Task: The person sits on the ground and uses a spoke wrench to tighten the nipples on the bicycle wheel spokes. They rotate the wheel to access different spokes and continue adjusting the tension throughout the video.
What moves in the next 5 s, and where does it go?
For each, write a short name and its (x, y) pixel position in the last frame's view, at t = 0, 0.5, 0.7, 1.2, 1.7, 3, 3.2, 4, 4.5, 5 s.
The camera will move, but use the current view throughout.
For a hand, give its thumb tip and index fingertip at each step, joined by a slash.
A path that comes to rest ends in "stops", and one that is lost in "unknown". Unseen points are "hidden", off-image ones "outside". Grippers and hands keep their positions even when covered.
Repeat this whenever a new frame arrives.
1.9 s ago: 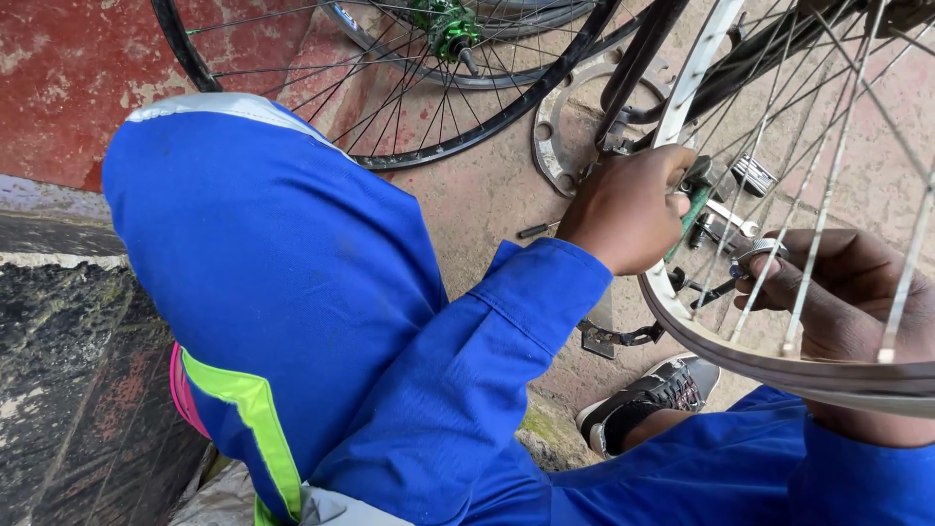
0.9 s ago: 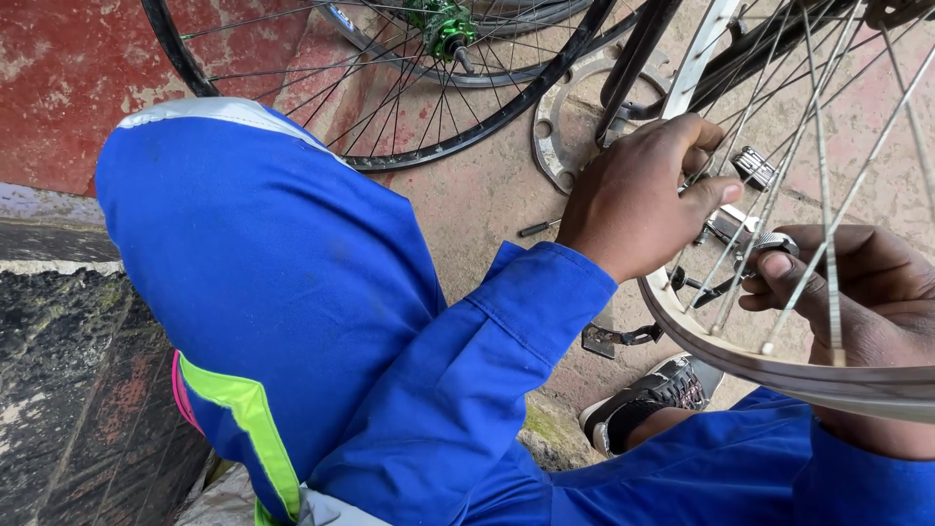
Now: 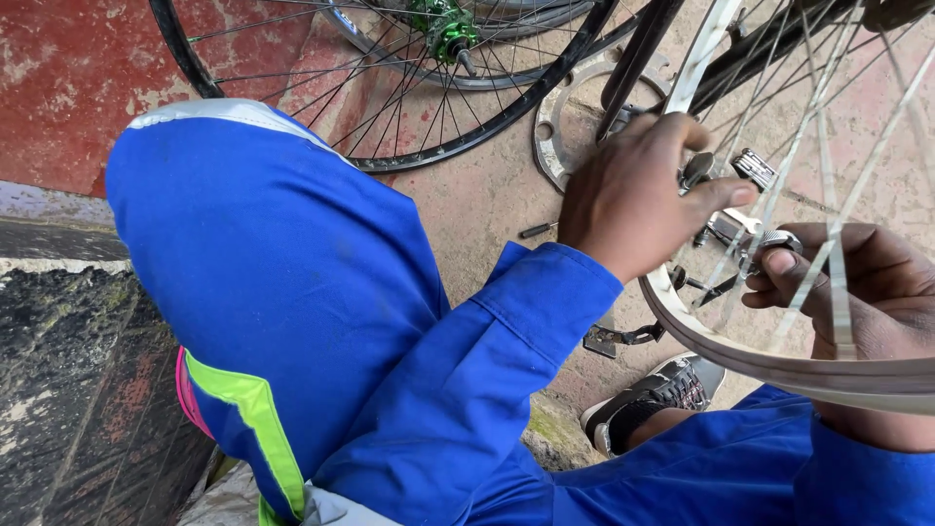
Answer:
silver spoked bicycle wheel: (811, 197) (825, 201) (830, 203) (825, 194) (821, 187) (811, 197) stops
left hand: (747, 187)/(698, 140) (831, 181)/(781, 112) (797, 189)/(758, 112) (569, 256)/(606, 231) (624, 201)/(594, 210) (757, 159)/(710, 137) (759, 155)/(710, 140) (793, 177)/(775, 139) (745, 199)/(720, 152) (711, 166)/(690, 163)
right hand: (780, 261)/(799, 242) (791, 258)/(805, 241) (792, 262)/(804, 248) (799, 256)/(818, 247) (796, 256)/(813, 251) (786, 259)/(802, 241) (796, 257)/(823, 232) (798, 255)/(810, 233) (790, 258)/(809, 237) (785, 255)/(780, 242)

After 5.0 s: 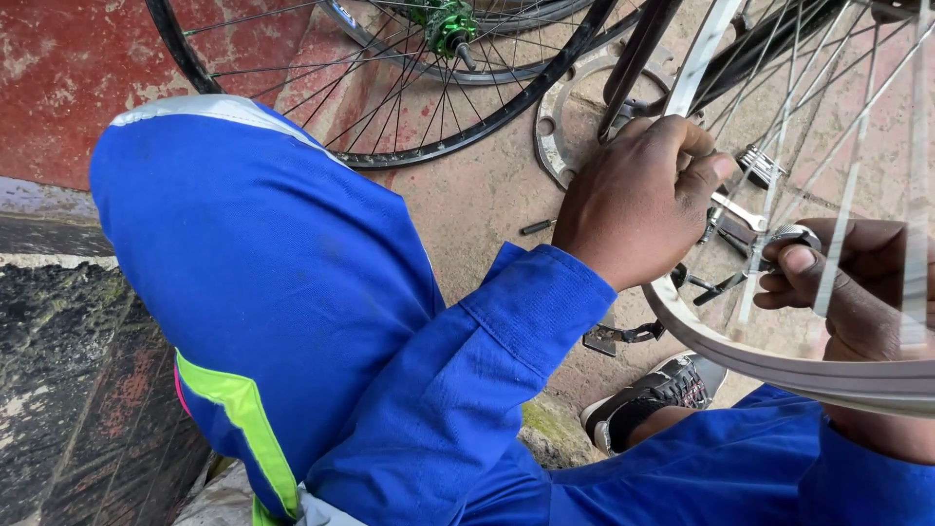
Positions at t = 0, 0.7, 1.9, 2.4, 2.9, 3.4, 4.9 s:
left hand: (716, 161)/(696, 158) (761, 164)/(725, 180) (707, 159)/(704, 147) (742, 177)/(717, 148) (706, 177)/(729, 163) (669, 144)/(689, 133) (716, 183)/(731, 175)
right hand: (793, 253)/(787, 240) (791, 254)/(809, 239) (805, 259)/(824, 234) (805, 262)/(823, 236) (802, 256)/(818, 234) (815, 260)/(824, 233) (716, 248)/(727, 232)

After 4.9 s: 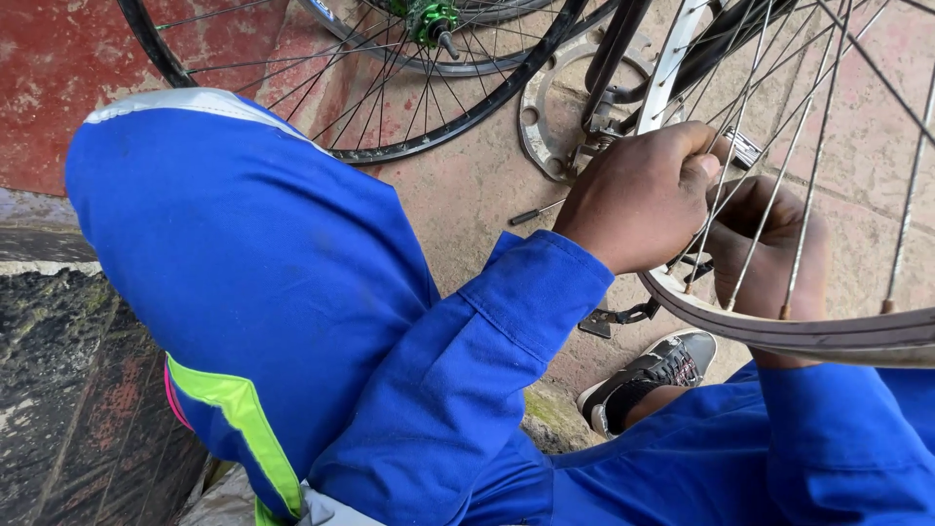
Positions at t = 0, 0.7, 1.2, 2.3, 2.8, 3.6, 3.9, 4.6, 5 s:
round metal spoke wrench: hidden hidden hidden hidden hidden (687, 272) (693, 272) (774, 228) (769, 233)
left hand: (700, 164)/(714, 155) (706, 170)/(730, 173) (713, 175)/(745, 171) (724, 172)/(746, 193) (737, 169)/(765, 170) (689, 179)/(689, 126) (691, 173)/(687, 125) (792, 118)/(786, 137) (700, 117)/(683, 107)
right hand: (702, 230)/(713, 213) (688, 227)/(708, 213) (698, 237)/(696, 232) (686, 262)/(693, 248) (697, 268)/(690, 228) (745, 264)/(734, 237) (723, 257)/(707, 254) (802, 221)/(813, 202) (790, 222)/(802, 200)

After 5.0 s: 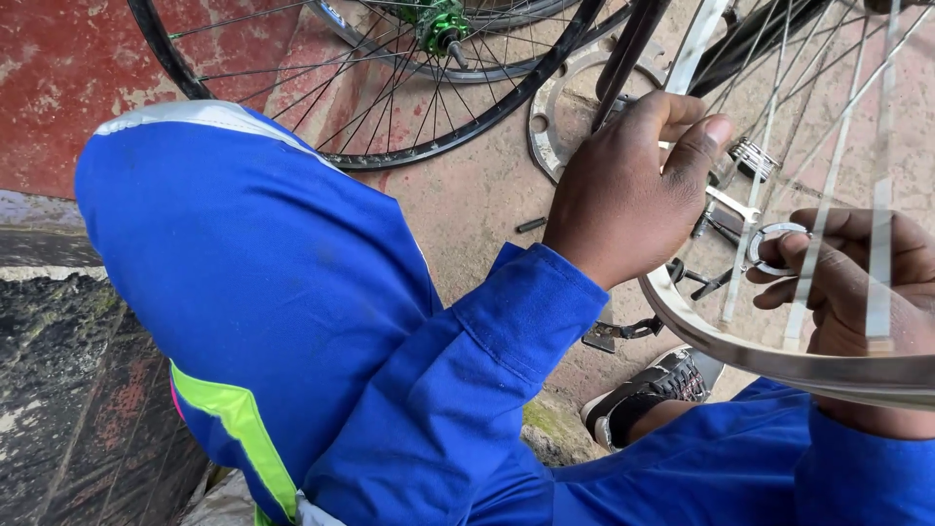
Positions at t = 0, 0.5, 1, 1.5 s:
left hand: (711, 131)/(694, 120) (778, 117)/(808, 132) (762, 111)/(760, 120) (655, 170)/(630, 172)
right hand: (801, 238)/(814, 215) (799, 244)/(813, 228) (789, 240)/(802, 234) (783, 247)/(800, 237)

